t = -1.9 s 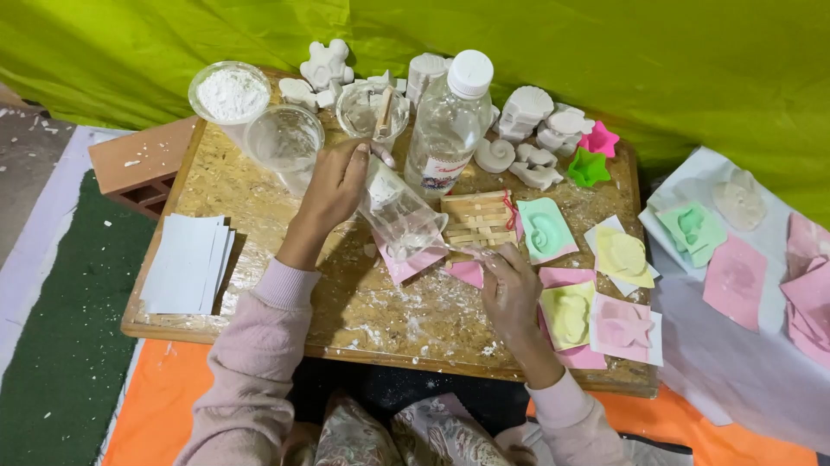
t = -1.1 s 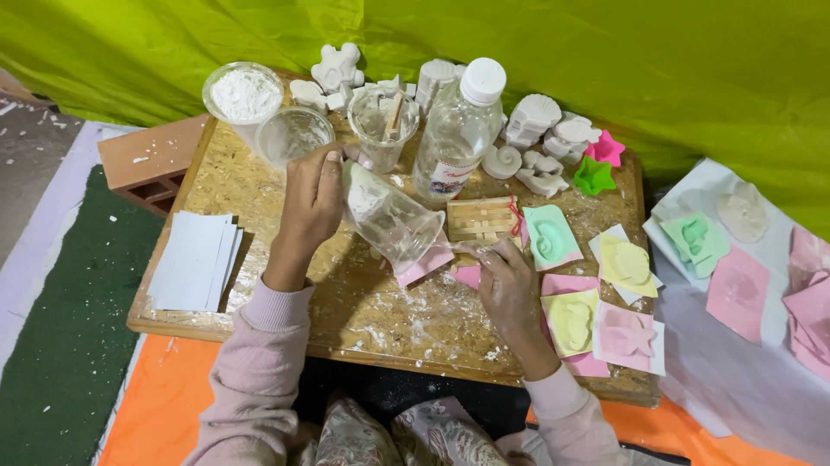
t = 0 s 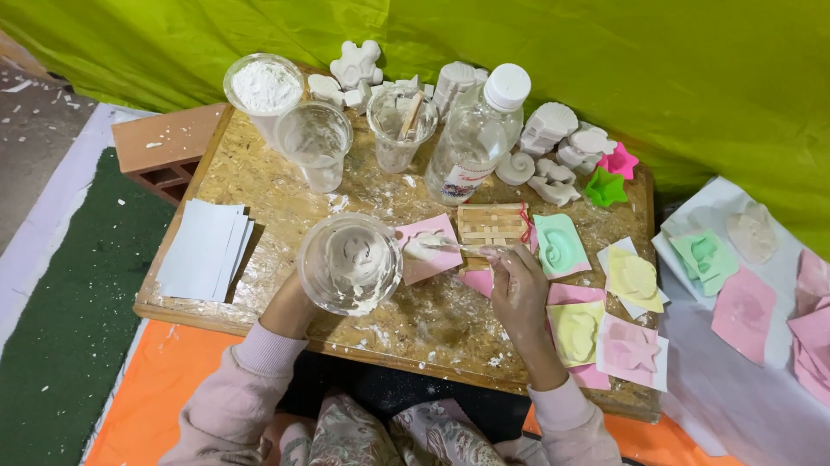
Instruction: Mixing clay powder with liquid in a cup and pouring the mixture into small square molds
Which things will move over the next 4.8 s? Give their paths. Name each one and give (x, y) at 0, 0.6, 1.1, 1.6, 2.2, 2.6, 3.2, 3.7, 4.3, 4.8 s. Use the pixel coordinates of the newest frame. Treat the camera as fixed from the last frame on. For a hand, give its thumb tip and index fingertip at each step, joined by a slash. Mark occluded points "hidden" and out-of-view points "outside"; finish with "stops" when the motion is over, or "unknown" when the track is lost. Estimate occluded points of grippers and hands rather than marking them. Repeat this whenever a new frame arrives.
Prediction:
clear plastic cup with clay paste: (351, 263) (359, 265) (356, 270) (354, 273) (356, 278) (357, 279) (359, 278) (358, 280) (357, 279) (355, 271)
clay-coated stirring utensil: (456, 249) (456, 248) (455, 250) (459, 246) (465, 248) (470, 247) (467, 242) (467, 236) (472, 235) (457, 238)
left hand: (314, 207)/(344, 213) (294, 236)/(317, 240) (297, 236)/(320, 240) (299, 236)/(322, 241) (299, 236)/(321, 241) (302, 235)/(324, 240) (309, 235)/(330, 241) (311, 235)/(331, 241) (319, 232)/(339, 238) (346, 210)/(372, 218)
right hand: (495, 255)/(484, 254) (495, 257)/(483, 260) (494, 256)/(493, 276) (501, 257)/(487, 260) (508, 259)/(500, 268) (513, 253)/(514, 272) (510, 250)/(511, 266) (513, 249)/(507, 260) (512, 237)/(506, 255) (497, 245)/(488, 254)

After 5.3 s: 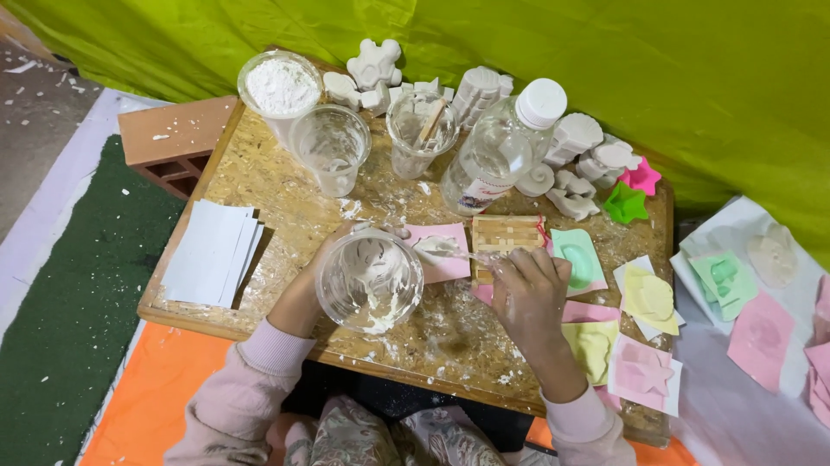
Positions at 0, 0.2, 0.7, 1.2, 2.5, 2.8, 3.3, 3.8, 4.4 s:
clear plastic cup with clay paste: (370, 277) (370, 276) (368, 276) (374, 285) (405, 268) (408, 270) (414, 249) (414, 263) (412, 249)
clay-coated stirring utensil: (459, 254) (458, 251) (457, 256) (479, 259) (422, 283) (417, 278) (435, 262) (442, 284) (463, 248)
left hand: (364, 220)/(390, 231) (362, 218)/(384, 228) (364, 221)/(386, 229) (363, 223)/(400, 226) (359, 209)/(377, 221) (381, 198)/(406, 213) (386, 201)/(395, 227) (378, 207)/(387, 223) (360, 202)/(386, 209)
right hand: (498, 264)/(499, 276) (493, 261)/(499, 277) (490, 265)/(494, 277) (524, 275)/(526, 292) (458, 305)/(453, 313) (445, 306)/(439, 311) (457, 274)/(461, 290) (476, 277)/(471, 285) (494, 267)/(481, 265)

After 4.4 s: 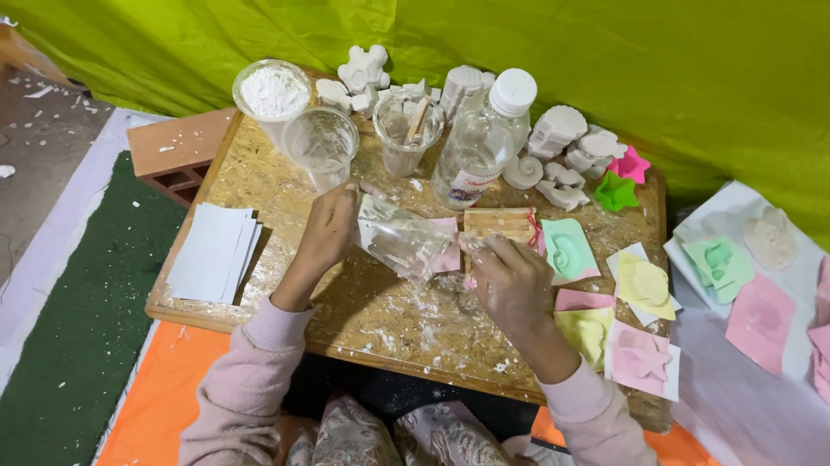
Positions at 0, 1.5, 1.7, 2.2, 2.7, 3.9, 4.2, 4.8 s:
clear plastic cup with clay paste: (402, 239) (318, 229) (325, 227) (324, 215) (309, 218) stops
clay-coated stirring utensil: (453, 237) (453, 250) (453, 252) (457, 251) (453, 253) (446, 256) (448, 251) (447, 249)
left hand: (350, 195)/(377, 202) (289, 283)/(316, 225) (351, 274)/(321, 226) (338, 253)/(300, 226) (345, 281)/(283, 246) (403, 275)/(376, 266) (399, 278)/(373, 268) (398, 274)/(373, 260)
right hand: (482, 253)/(471, 253) (493, 264)/(490, 275) (491, 266)/(490, 279) (495, 265)/(496, 282) (489, 262)/(493, 281) (485, 264)/(483, 279) (489, 260)/(492, 280) (481, 252)/(482, 268)

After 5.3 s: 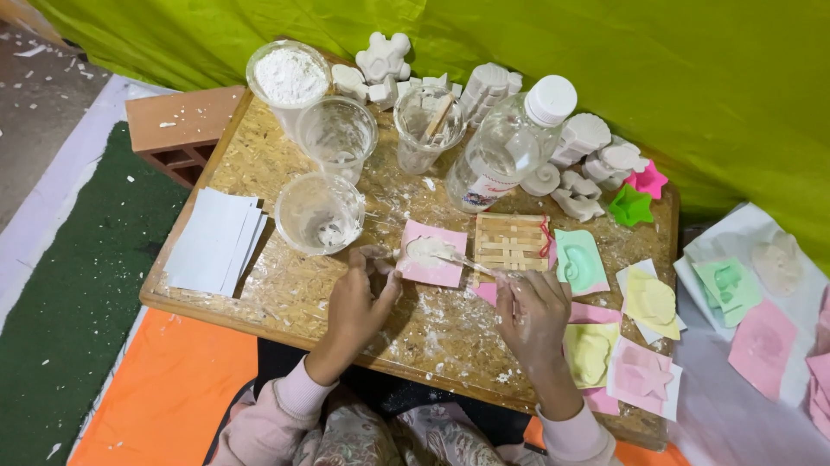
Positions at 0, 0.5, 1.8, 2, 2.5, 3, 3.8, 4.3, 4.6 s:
left hand: (400, 275)/(381, 256) (394, 282)/(373, 257) (390, 286)/(373, 257) stops
right hand: (504, 279)/(509, 301) (495, 285)/(497, 297) (494, 277)/(504, 305) (498, 277)/(503, 299) (494, 276)/(505, 302) (496, 274)/(507, 300) (494, 277)/(486, 272) stops

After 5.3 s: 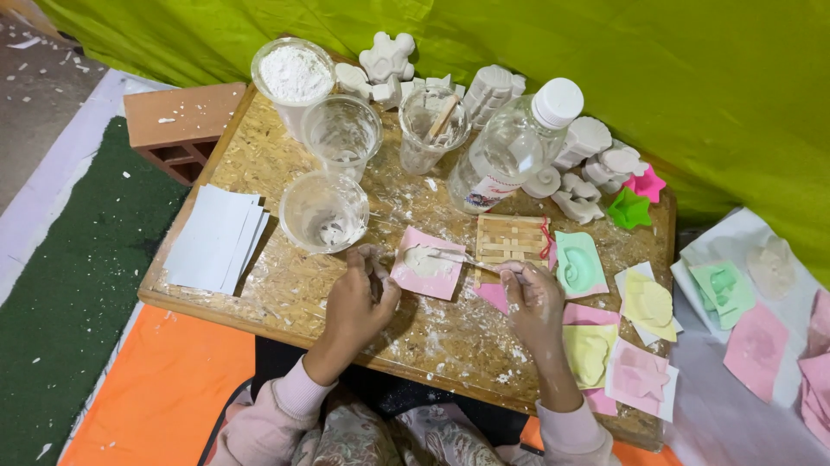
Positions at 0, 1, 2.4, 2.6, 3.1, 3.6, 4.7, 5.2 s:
clay-coated stirring utensil: (467, 260) (465, 258) (453, 272) (451, 273) (454, 274) (457, 269) stops
left hand: (392, 281)/(375, 256) (392, 283)/(375, 254) (391, 280)/(398, 248) stops
right hand: (505, 271)/(495, 269) (503, 268)/(493, 267) (492, 283)/(486, 287) (490, 285)/(487, 295) (494, 290)/(493, 301) (494, 287)/(493, 302) (490, 287)/(491, 304) (494, 289)/(493, 293)

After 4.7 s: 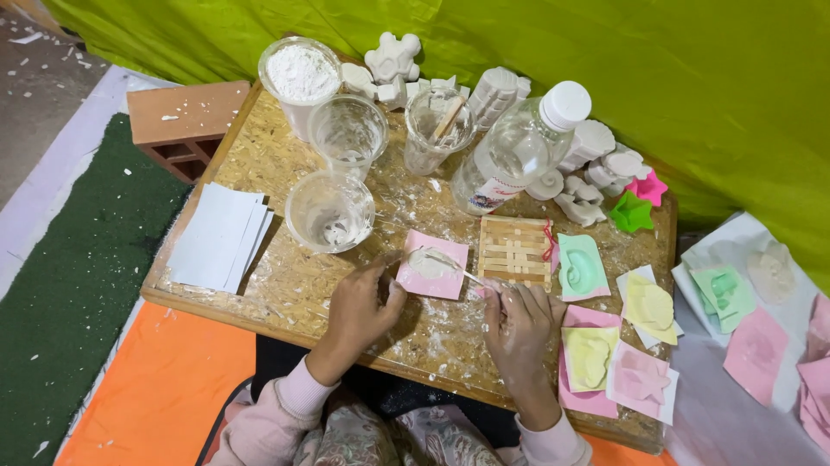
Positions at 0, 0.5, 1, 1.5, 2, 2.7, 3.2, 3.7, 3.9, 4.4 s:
clay-coated stirring utensil: (462, 272) (463, 269) (467, 281) (461, 277) (471, 275) (466, 276) (468, 273) (466, 272) (468, 276) (478, 279)
left hand: (396, 283)/(401, 252) (395, 283)/(402, 251) (396, 284)/(400, 251) (396, 284)/(401, 252) (396, 283)/(403, 253) (395, 284)/(401, 252) (396, 284)/(401, 254) (395, 285)/(401, 251) (403, 291)/(398, 275) (403, 290)/(397, 283)
right hand: (495, 289)/(495, 306) (499, 291)/(497, 294) (501, 298)/(496, 296) (496, 295)/(494, 306) (509, 293)/(504, 297) (501, 291)/(495, 291) (503, 291)/(502, 302) (502, 287)/(508, 319) (502, 290)/(501, 298) (515, 293)/(510, 294)

